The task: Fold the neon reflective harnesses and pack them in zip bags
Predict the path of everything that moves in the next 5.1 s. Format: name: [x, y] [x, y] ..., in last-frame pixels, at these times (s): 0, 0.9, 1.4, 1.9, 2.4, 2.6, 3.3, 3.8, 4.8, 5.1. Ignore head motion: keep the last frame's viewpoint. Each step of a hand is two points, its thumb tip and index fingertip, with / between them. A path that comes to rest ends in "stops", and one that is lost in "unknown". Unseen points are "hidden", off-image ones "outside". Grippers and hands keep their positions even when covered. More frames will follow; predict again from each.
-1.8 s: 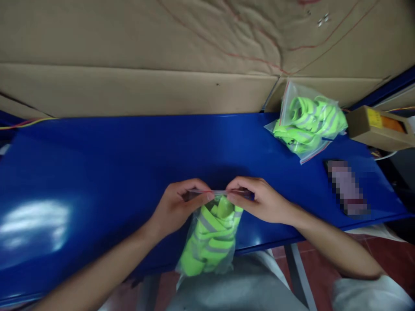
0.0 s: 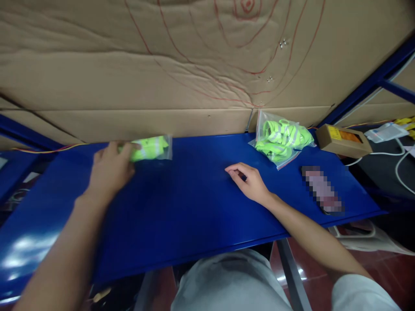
neon harness packed in a zip bag: [145, 149] [117, 153] stops
clear zip bag: [283, 132] [248, 132] [211, 167] [216, 168] [221, 165] [220, 168] [210, 163] [221, 174] [155, 158] [133, 153]
neon reflective harness with black buckle: [287, 134] [255, 128] [216, 162] [220, 164] [221, 163] [219, 167] [206, 164] [220, 174] [232, 156] [220, 168]
left hand: [140, 161]/[140, 148] [203, 178]/[210, 174] [204, 178]/[203, 180] [210, 188]/[210, 188] [213, 191]/[208, 195] [213, 196]/[206, 190] [195, 168]/[187, 164] [205, 183]/[200, 169] unknown
right hand: [230, 172]/[225, 172] [251, 149]/[243, 131] [219, 181]/[210, 162] [211, 187]/[216, 189] [235, 159]/[236, 163] [233, 163]/[234, 165] [226, 170]/[228, 160] [222, 185]/[219, 169] [230, 169]/[237, 161] [227, 182]/[219, 178]

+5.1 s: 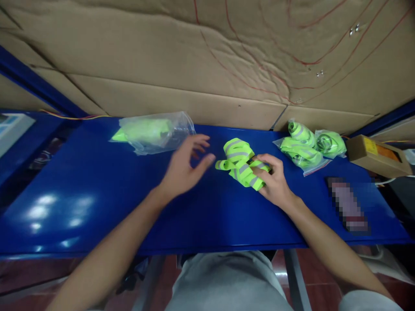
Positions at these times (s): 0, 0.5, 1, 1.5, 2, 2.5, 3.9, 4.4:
neon reflective harness with black buckle: [243, 163] [229, 177] [238, 176] [242, 185] [242, 202] [240, 209] [223, 206] [215, 212]
left hand: [208, 156]/[209, 140] [215, 172]/[216, 172] [219, 178]/[226, 155] [228, 168]/[221, 158] [231, 187]/[224, 155] [230, 173]/[225, 160] [212, 175]/[223, 168] [232, 190]/[235, 179]
right hand: [251, 180]/[245, 174] [240, 194]/[231, 175] [256, 163]/[255, 163] [256, 163]/[256, 151] [258, 163]/[254, 159] [252, 169]/[249, 154] [260, 161]/[257, 158] [252, 166]/[248, 164]

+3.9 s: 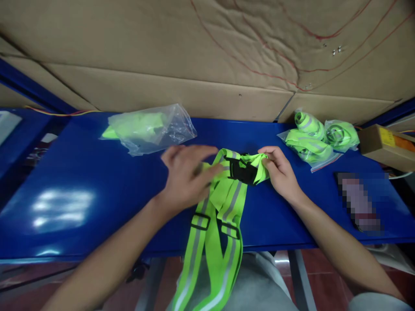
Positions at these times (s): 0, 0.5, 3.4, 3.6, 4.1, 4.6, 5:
neon reflective harness with black buckle: [224, 207] [214, 214] hidden hidden hidden [244, 235] [240, 217]
left hand: [209, 175]/[222, 168] [232, 190]/[236, 178] unknown
right hand: [263, 157]/[260, 154] [255, 164]/[250, 161] unknown

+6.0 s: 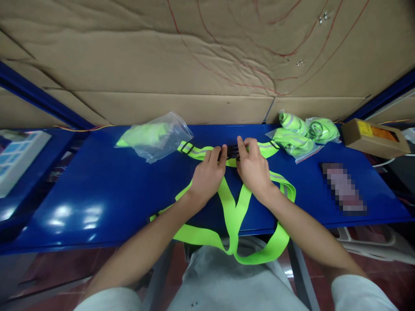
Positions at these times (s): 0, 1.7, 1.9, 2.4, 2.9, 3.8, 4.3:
neon reflective harness with black buckle: [233, 203] [252, 175] [254, 177] [216, 179] [172, 158] [199, 188] [236, 183]
right hand: [243, 159]/[237, 139] [343, 45]/[239, 105] [276, 83]/[221, 110] [251, 152]/[206, 176] [186, 222]/[175, 207] [221, 210]/[217, 203] [251, 185]/[242, 168]

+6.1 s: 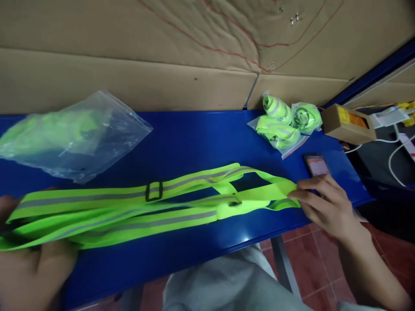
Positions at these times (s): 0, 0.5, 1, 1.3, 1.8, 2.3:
neon reflective harness with black buckle: [169, 203] [172, 213] [195, 195] [207, 186] [205, 190] [195, 195]
right hand: [298, 196]/[287, 197] [292, 202]/[293, 197] [305, 177]/[307, 174] [299, 173]/[300, 159] [192, 227]/[180, 196] [201, 189]/[193, 162]

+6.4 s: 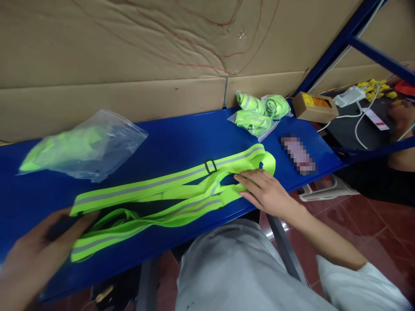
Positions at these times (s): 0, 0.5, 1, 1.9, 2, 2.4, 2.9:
neon reflective harness with black buckle: [185, 199] [181, 199] [188, 200] [190, 198] [193, 196] [197, 185] [199, 183]
right hand: [238, 199]/[233, 180] [234, 192]/[225, 183] [232, 193]/[229, 184] [232, 208]/[224, 193] [224, 226]/[212, 205] [242, 195]/[226, 191] [146, 236]/[129, 204]

